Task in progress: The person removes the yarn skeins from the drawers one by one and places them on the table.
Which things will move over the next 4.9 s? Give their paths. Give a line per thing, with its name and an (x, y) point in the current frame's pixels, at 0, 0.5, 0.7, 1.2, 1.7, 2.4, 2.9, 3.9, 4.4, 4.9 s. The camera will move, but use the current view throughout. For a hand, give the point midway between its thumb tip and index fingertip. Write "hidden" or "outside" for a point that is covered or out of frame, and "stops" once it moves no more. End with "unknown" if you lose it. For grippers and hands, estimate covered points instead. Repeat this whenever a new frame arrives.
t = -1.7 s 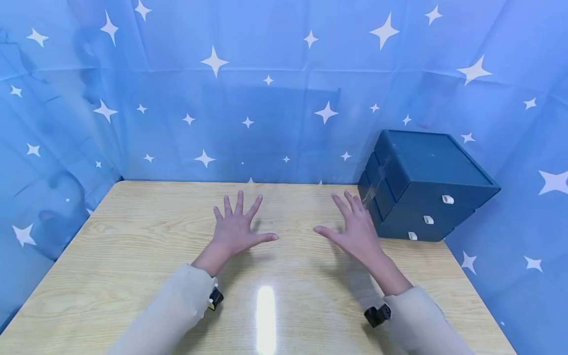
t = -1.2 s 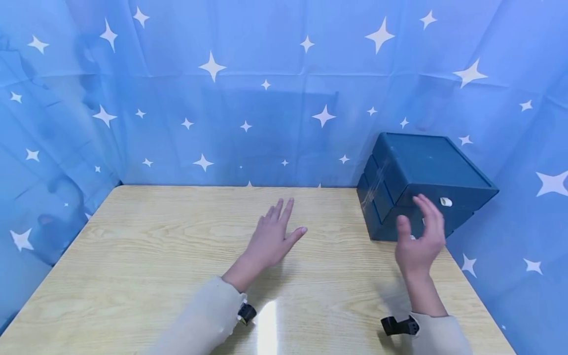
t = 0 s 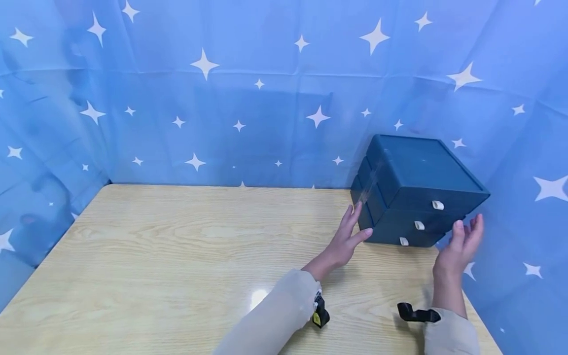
dark teal three-drawer cabinet: (410, 188) (410, 188) (411, 188) (407, 191) (396, 191) (380, 192) (358, 191) (306, 186) (282, 185) (278, 184)
left hand: (373, 213) (389, 215) (387, 214) (382, 219) (365, 219) (344, 218) (323, 219) (272, 215) (249, 216) (243, 215)
right hand: (478, 218) (463, 222) (461, 224) (442, 224) (428, 227) (411, 227) (389, 227) (339, 222) (319, 220) (320, 217)

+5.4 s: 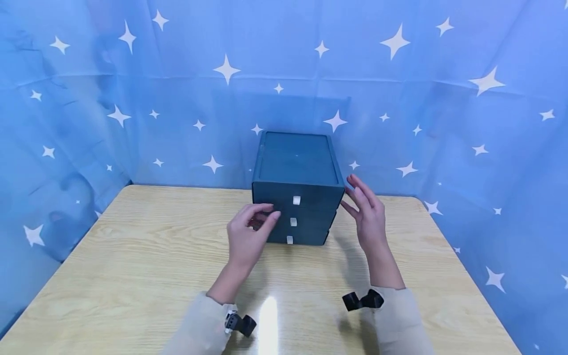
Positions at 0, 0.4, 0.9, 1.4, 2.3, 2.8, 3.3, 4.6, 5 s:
teal top drawer with white tab: (296, 197) (296, 197) (297, 197) (296, 200) (298, 212) (298, 217) stops
left hand: (282, 210) (310, 205) (305, 203) (303, 209) (298, 237) (302, 250) (302, 222) (329, 219) (330, 219)
right hand: (362, 182) (350, 172) stops

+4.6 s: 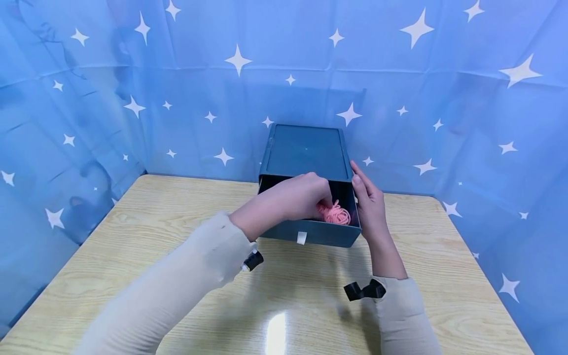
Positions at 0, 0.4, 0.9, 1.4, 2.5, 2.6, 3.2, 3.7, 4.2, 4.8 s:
coral pink yarn skein: (330, 213) (331, 213) (332, 202) (311, 182) (242, 168) (241, 169) (243, 183) (246, 197) (250, 208) (251, 216)
left hand: (337, 216) (338, 216) (339, 203) (316, 179) (238, 170) (237, 169) (245, 180) (250, 195) (255, 205) (258, 213)

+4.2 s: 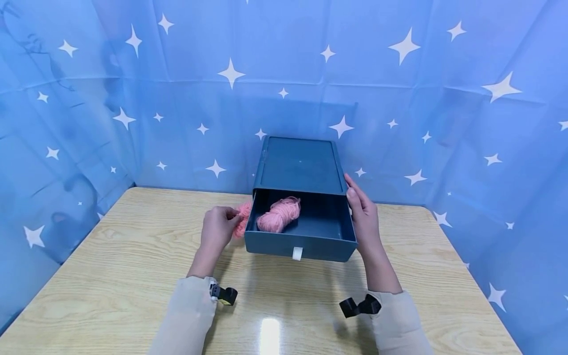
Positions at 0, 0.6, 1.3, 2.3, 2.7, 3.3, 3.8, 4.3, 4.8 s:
light pink yarn skein: (279, 215) (279, 215) (279, 215) (287, 215) (288, 215) (288, 215) (280, 204) (251, 186) (230, 189)
left hand: (248, 216) (251, 225) (251, 195) (293, 210) (290, 215) (294, 210) (290, 190) (254, 178) (228, 181)

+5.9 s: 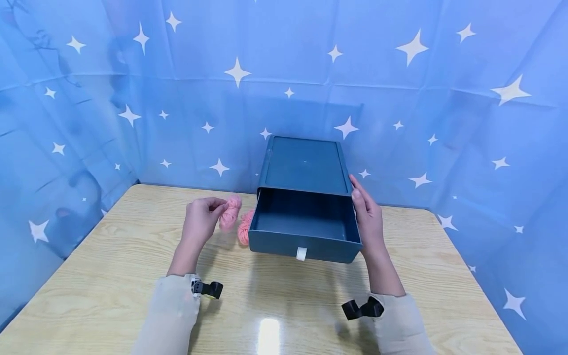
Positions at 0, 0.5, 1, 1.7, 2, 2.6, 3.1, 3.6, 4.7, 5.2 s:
teal top drawer with white tab: (304, 225) (304, 225) (304, 225) (304, 225) (304, 225) (305, 226) (305, 221) (304, 211) (303, 203) (303, 203)
light pink yarn skein: (230, 214) (231, 224) (234, 228) stops
left hand: (233, 205) (235, 213) (238, 216) (247, 193) (278, 227) (311, 264) (306, 260) (309, 228) (307, 226) (302, 238)

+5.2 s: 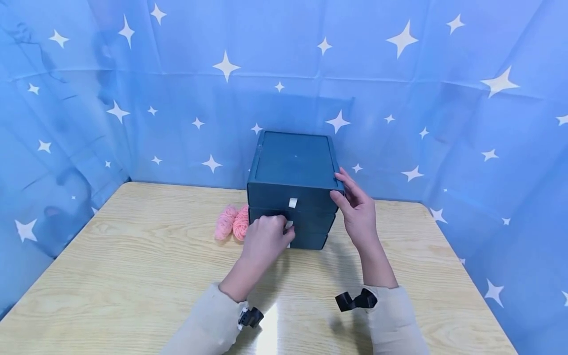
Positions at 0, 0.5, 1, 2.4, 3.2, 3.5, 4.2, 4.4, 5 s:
teal middle drawer with white tab: (291, 223) (290, 228) (290, 233) (290, 245) stops
green yarn skein: hidden hidden (306, 246) (306, 246) (306, 246) (310, 262) (303, 255) (291, 246) (219, 200)
left hand: (293, 233) (289, 243) (287, 258) (298, 259) (322, 248) (318, 250) (313, 233) (302, 224) (225, 194)

